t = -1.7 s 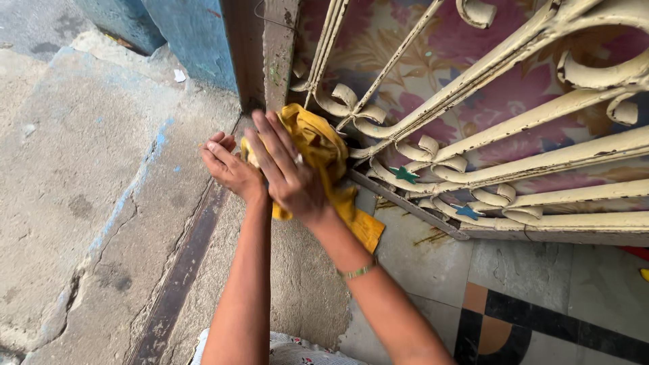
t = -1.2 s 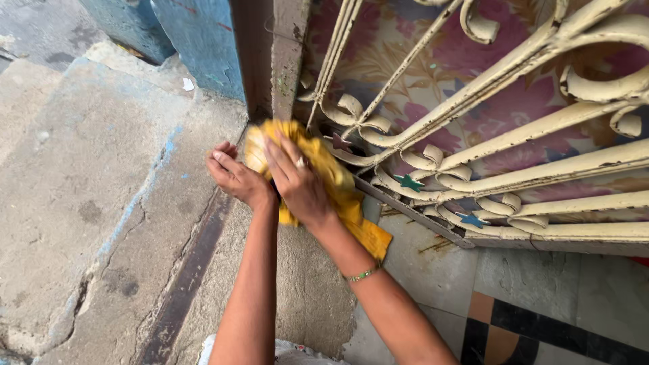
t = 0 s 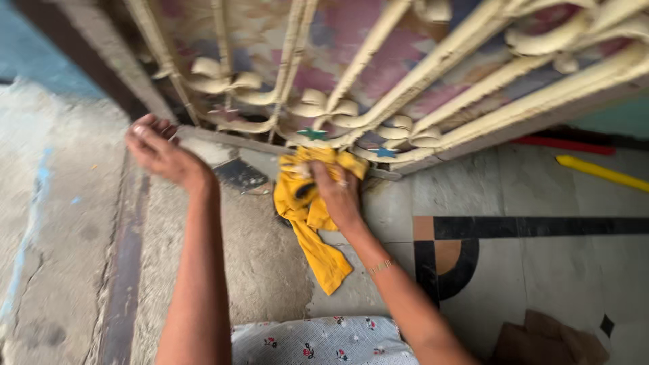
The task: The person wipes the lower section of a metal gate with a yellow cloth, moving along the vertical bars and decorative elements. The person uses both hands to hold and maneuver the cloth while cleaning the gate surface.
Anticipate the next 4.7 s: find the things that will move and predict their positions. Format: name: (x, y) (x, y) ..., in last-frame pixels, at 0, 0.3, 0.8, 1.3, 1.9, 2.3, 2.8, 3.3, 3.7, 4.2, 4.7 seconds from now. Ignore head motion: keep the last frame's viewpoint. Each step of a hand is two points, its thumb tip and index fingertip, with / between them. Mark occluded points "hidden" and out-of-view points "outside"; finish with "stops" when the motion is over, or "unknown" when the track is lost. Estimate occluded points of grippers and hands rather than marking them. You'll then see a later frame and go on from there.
yellow cloth: (312, 201) (343, 203) (331, 194) (331, 211) (321, 206) (323, 199) (310, 198) (307, 205) (312, 209) (309, 201) (317, 199)
left hand: (137, 126)/(154, 121) (165, 132)/(182, 127) (222, 135)/(236, 133) (325, 190)/(322, 178) (294, 179)/(290, 176) (297, 168)/(301, 157) (262, 129)/(266, 130) (275, 134)/(286, 145) (308, 165)/(316, 177) (286, 146)/(292, 164) (252, 128)/(258, 128)
right hand: (324, 187)/(316, 166) (359, 196)/(363, 173) (337, 200)/(330, 166) (326, 240)/(320, 231) (361, 173)/(360, 163) (310, 166)/(322, 135) (306, 164)/(309, 130) (297, 178)/(296, 170) (315, 171)/(320, 161) (333, 162)/(329, 157) (283, 139)/(280, 142)

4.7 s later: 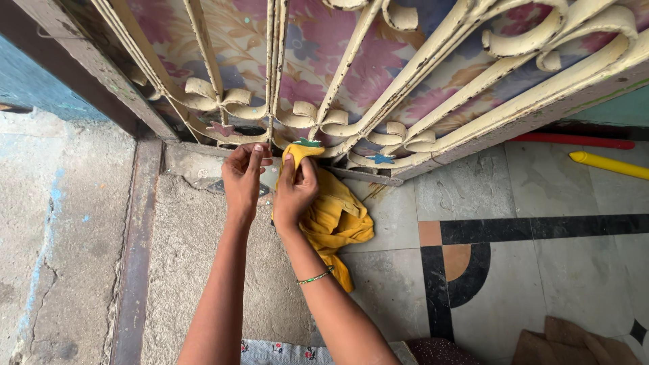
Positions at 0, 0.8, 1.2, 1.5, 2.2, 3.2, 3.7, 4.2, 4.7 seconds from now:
yellow cloth: (327, 213) (326, 214) (328, 220) (323, 214) (322, 218) (317, 221) stops
left hand: (260, 146)/(266, 146) (257, 144)/(265, 148) (290, 158)/(295, 166) (283, 149)/(284, 152) (258, 135)/(257, 135) (255, 132)/(256, 135) (249, 128)/(250, 132) stops
right hand: (290, 156)/(288, 158) (277, 165)/(281, 128) (289, 173)/(296, 155) (287, 186)/(293, 171) (289, 169)/(290, 141) (320, 190)/(307, 157) (309, 191)/(313, 156) (309, 190)/(324, 153) (297, 199)/(314, 162)

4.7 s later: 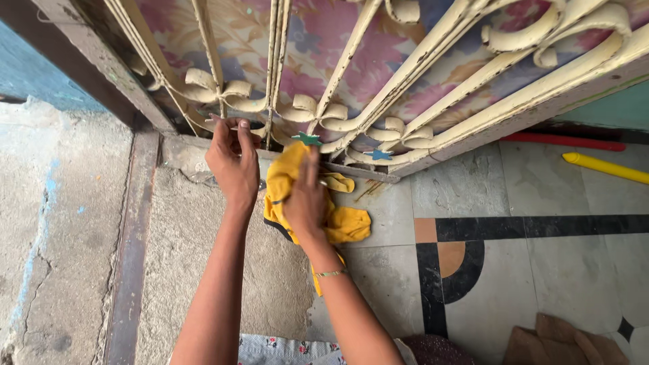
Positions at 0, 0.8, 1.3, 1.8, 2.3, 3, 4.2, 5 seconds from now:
yellow cloth: (309, 213) (323, 210) (318, 214) (326, 209) (333, 211) (335, 208) (336, 212) (343, 215)
left hand: (244, 123)/(245, 127) (240, 119)/(244, 127) (259, 125)/(263, 133) (301, 143)/(302, 155) (333, 177)/(330, 171) (334, 164)/(333, 161) (371, 188)/(363, 189) (333, 162)/(334, 155)
right hand: (294, 192)/(311, 156) (280, 178)/(304, 138) (310, 193)/(327, 147) (334, 190)/(352, 165) (345, 178)/(369, 146) (367, 192)/(387, 157) (393, 194)/(391, 179) (381, 194)/(409, 162)

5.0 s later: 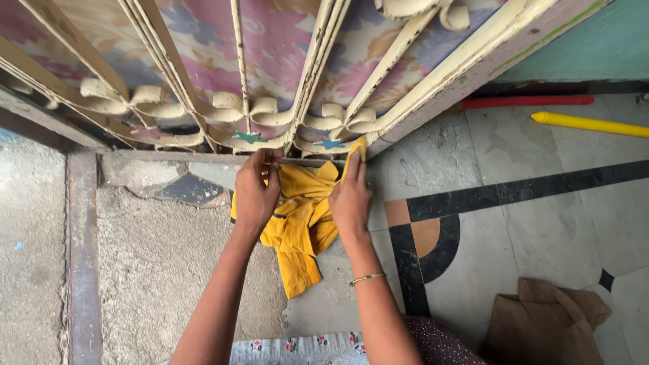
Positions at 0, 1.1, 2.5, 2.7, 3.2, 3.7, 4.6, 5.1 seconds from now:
left hand: (275, 161)/(276, 154) (275, 167)/(279, 158) (272, 167)/(276, 161) (276, 166)/(278, 158) (275, 166)/(280, 160) (277, 165)/(282, 159) (281, 171)/(286, 164) (280, 171)/(287, 165)
right hand: (337, 187)/(360, 151) (315, 189)/(325, 155) (316, 186)/(331, 154) (284, 179)/(291, 156) (335, 186)/(356, 151) (321, 189)/(338, 151) (301, 187)/(305, 158) (299, 193)/(304, 161)

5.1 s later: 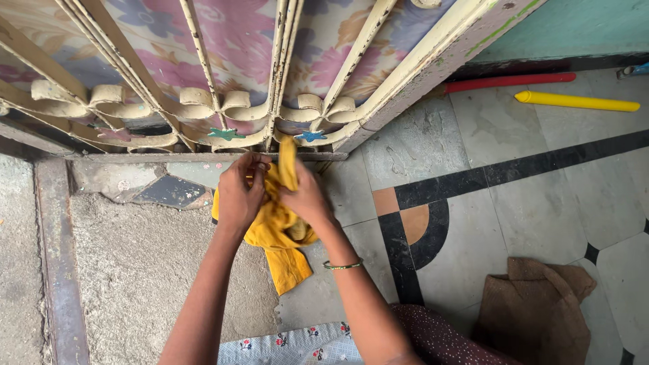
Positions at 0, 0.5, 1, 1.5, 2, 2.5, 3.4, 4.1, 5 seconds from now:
left hand: (259, 167)/(265, 160) (260, 168)/(266, 160) (258, 169)/(265, 163) (261, 179)/(262, 171) (263, 187)/(263, 181) (263, 188)/(263, 183) (292, 194)/(290, 184) (303, 207)/(296, 192) (256, 191)/(258, 182)
right hand: (281, 188)/(285, 155) (278, 184)/(287, 150) (312, 181)/(328, 144) (272, 207)/(273, 176) (286, 187)/(286, 143) (277, 184)/(277, 142) (308, 182)/(326, 151) (306, 181)/(320, 153) (263, 208)/(271, 186)

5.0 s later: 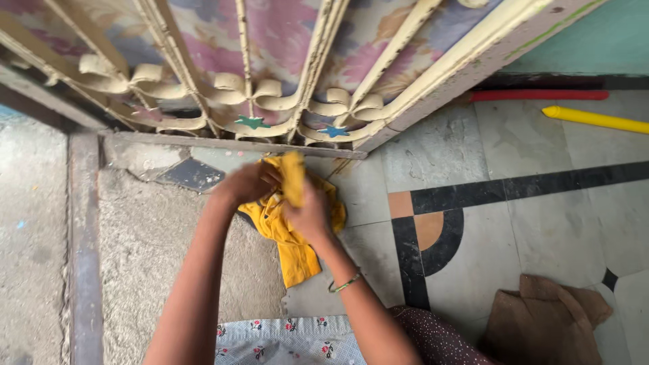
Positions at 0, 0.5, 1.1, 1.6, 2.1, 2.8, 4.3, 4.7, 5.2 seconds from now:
yellow cloth: (290, 213) (288, 215) (286, 219) (271, 215) (263, 212) (271, 212) (267, 211) (242, 202) (240, 206)
left hand: (278, 184)/(281, 176) (246, 175)/(229, 136) (239, 177)/(230, 137) (220, 158)/(226, 170) (193, 150)/(202, 154) (238, 149)/(232, 136) (221, 170)/(225, 152) (156, 166)/(143, 142) (157, 148)/(158, 129)
right hand: (284, 200)/(293, 180) (260, 174)/(275, 148) (259, 177)/(270, 153) (260, 183)/(255, 176) (262, 183)/(263, 169) (295, 176)/(284, 145) (287, 179)/(284, 148) (284, 188)/(282, 153) (280, 182)/(280, 152)

